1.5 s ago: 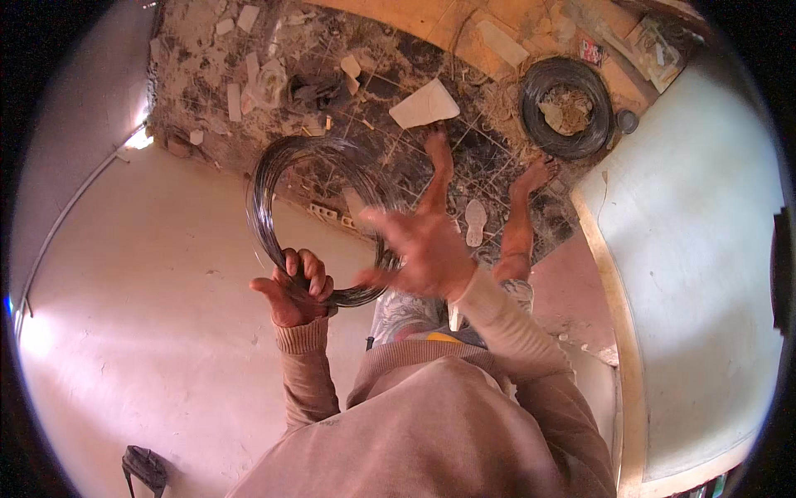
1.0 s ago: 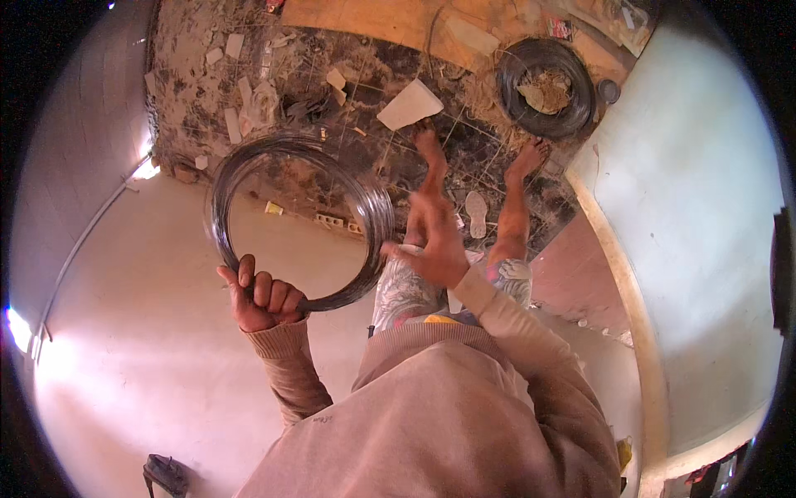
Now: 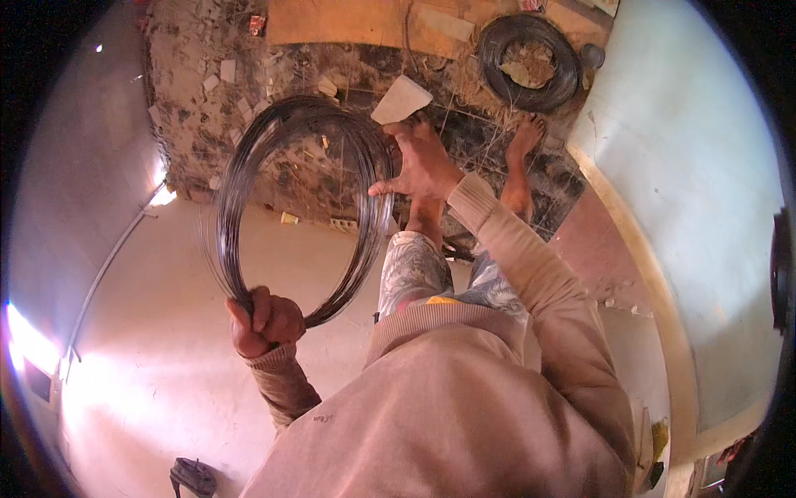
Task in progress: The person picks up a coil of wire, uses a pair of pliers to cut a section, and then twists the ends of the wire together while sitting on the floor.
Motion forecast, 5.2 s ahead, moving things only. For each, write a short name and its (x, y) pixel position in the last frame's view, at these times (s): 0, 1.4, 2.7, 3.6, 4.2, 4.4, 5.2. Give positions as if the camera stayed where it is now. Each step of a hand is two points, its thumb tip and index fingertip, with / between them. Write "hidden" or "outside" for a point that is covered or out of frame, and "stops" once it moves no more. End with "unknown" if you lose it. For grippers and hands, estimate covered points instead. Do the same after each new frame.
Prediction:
thin coil of dark wire: (305, 209) outside (302, 230) (278, 271) (296, 326) (271, 262) (207, 240)
red-handled cutting pliers: hidden hidden hidden (734, 441) outside (281, 446) (240, 429)
left hand: (221, 301)/(257, 325) outside (272, 305)/(275, 291) (267, 280)/(272, 277) (221, 325)/(286, 319) (239, 294)/(280, 279) (230, 267)/(263, 252)

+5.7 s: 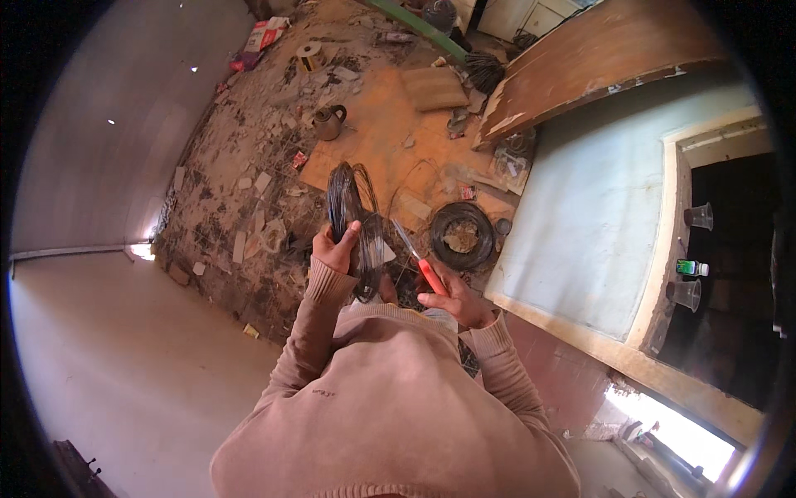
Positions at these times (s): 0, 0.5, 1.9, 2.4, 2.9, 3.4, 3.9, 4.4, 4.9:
thin coil of dark wire: (354, 227) (358, 230) (280, 229) (250, 250) (264, 291) (246, 332) (250, 345) (262, 347) (310, 288)
red-handled cutting pliers: (420, 261) (402, 256) (403, 240) (406, 242) (500, 226) (525, 210) (518, 193) (503, 203) (439, 265)
left hand: (356, 223)/(356, 231) (361, 235)/(356, 239) (211, 217)/(226, 230) (221, 233)/(238, 244) (205, 306)/(224, 310) (193, 360)/(211, 366) (197, 379)/(213, 380) (205, 373)/(221, 374) (277, 306)/(293, 314)
right hand: (422, 296)/(420, 264) (399, 285)/(400, 264) (384, 273)/(393, 234) (441, 264)/(395, 244) (514, 216)/(496, 216) (539, 198)/(520, 197) (536, 186)/(518, 186) (500, 207)/(499, 212) (436, 277)/(446, 262)

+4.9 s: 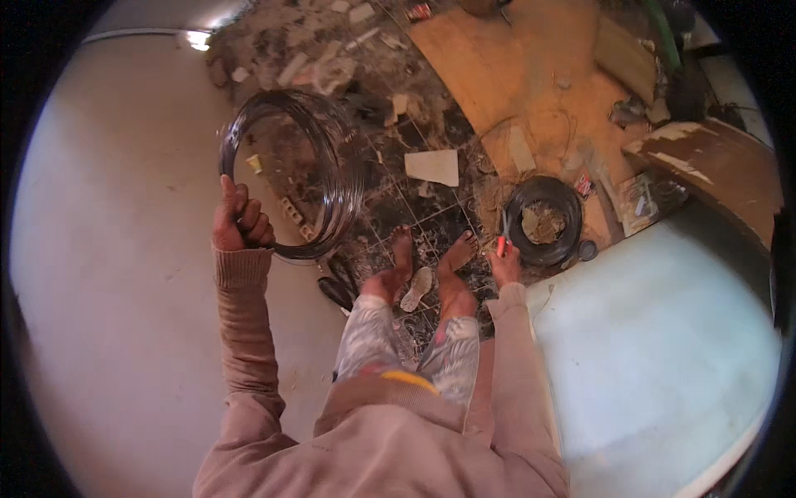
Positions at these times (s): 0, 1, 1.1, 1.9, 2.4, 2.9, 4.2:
thin coil of dark wire: (291, 174) (413, 168) (409, 169) (433, 182) (421, 194) (422, 211) (393, 168)
red-handled cutting pliers: (502, 239) (467, 211) stops
left hand: (221, 181)/(237, 206) (355, 174)/(366, 193) (352, 174)/(362, 194) (398, 175)/(397, 179) (377, 205)/(380, 167) (411, 203)/(409, 194) (339, 180)/(345, 189)
right hand: (489, 250)/(512, 241) (466, 153)/(446, 132) (460, 154)/(447, 134) (465, 170)/(472, 184) (451, 183)/(458, 195) (421, 212)/(425, 209) (449, 220)/(472, 209)

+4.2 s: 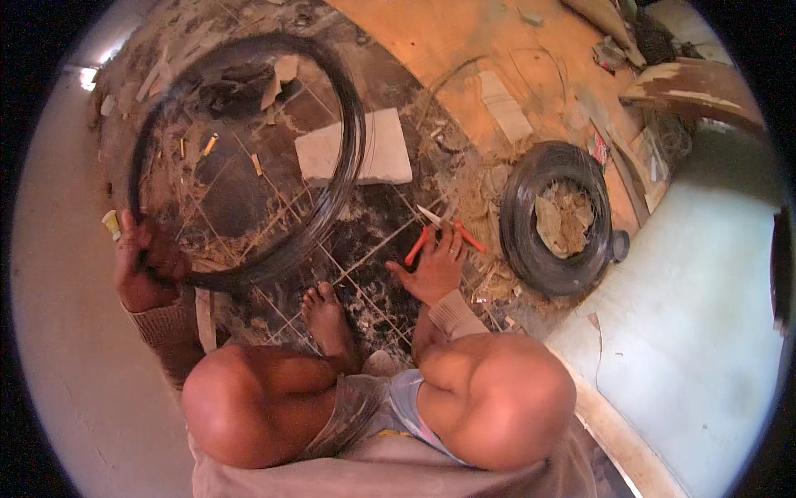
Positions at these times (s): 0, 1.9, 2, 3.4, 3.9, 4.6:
thin coil of dark wire: (246, 162) (321, 174) (327, 173) (328, 176) (326, 177) (329, 165)
red-handled cutting pliers: (439, 233) (485, 282) (486, 290) (434, 239) (448, 241) (452, 230)
left hand: (129, 217)/(145, 237) (245, 218)/(258, 223) (248, 216)/(261, 220) (259, 221)/(267, 231) (254, 220)/(261, 227) (233, 197)/(243, 218)
right hand: (396, 258)/(434, 226) (511, 271)/(485, 250) (507, 284)/(478, 270) (439, 223)/(416, 232) (443, 233)/(475, 215) (347, 270)/(377, 241)

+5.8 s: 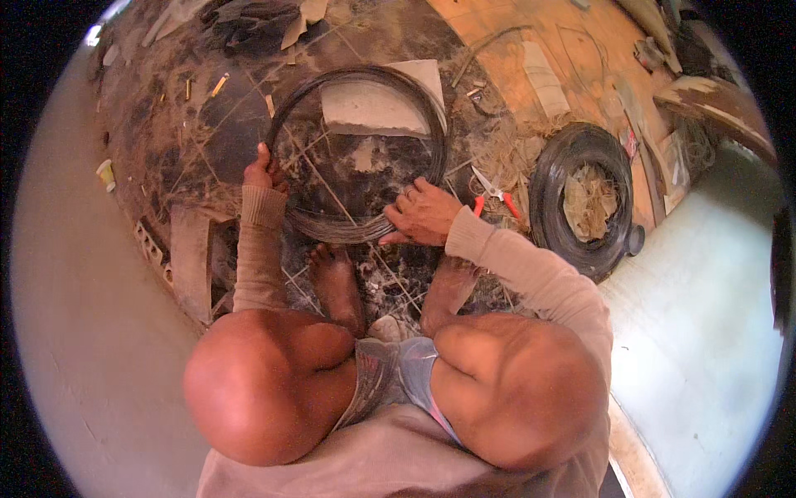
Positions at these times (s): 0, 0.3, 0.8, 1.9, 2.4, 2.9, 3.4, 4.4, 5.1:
left hand: (263, 143)/(267, 171) (266, 136)/(269, 164) (251, 161)/(260, 188) (302, 161)/(252, 154) (245, 162)/(222, 162) (256, 125)/(251, 115) (325, 104)/(322, 93) (521, 168)/(523, 151) (532, 172)/(531, 175)
right hand: (388, 242)/(406, 213) (404, 240)/(425, 208) (394, 247)/(411, 207) (478, 186)/(497, 173) (482, 197)/(503, 186) (525, 192)/(536, 187) (560, 184)/(560, 183) (582, 216)/(584, 209) (602, 225)/(609, 219)

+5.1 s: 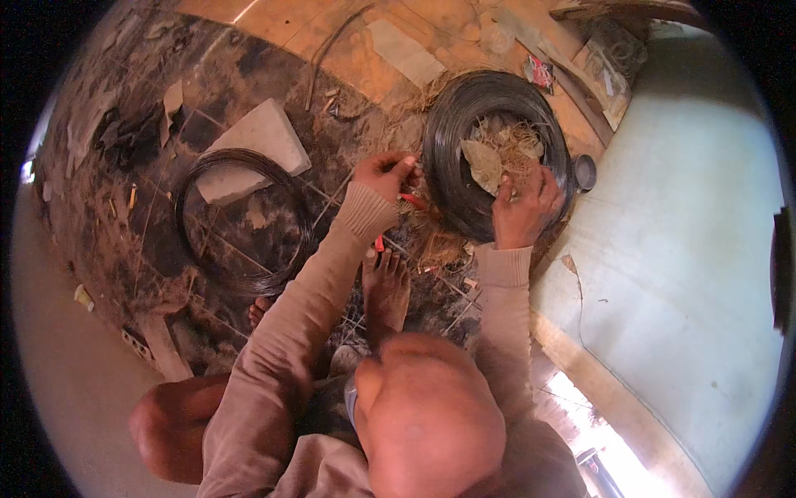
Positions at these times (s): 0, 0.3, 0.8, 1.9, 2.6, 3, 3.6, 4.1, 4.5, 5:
red-handled cutting pliers: (398, 208) (398, 208) (381, 221) (480, 248) (519, 192) (520, 206) (430, 310) (430, 310) hidden hidden
short strand of wire: hidden hidden hidden (398, 148) (409, 143) (344, 105) (258, 57) (188, 190) (197, 225) (200, 197)
left hand: (414, 157)/(418, 160) (370, 157)/(378, 160) (347, 141)/(360, 140) (319, 137)/(335, 137) (319, 133)/(335, 137) (277, 105)/(293, 106) (227, 23)/(234, 46) (132, 192)/(146, 193) (146, 233)/(128, 206) (192, 215)/(198, 201)
right hand: (520, 178)/(527, 168) (391, 247)/(403, 221) (380, 248)/(405, 212) (477, 267)/(464, 247) (504, 209)/(500, 205) (487, 213)/(503, 232) (330, 175)/(371, 118) (229, 219)/(235, 208) (223, 242)/(229, 234) (225, 201)/(224, 190)

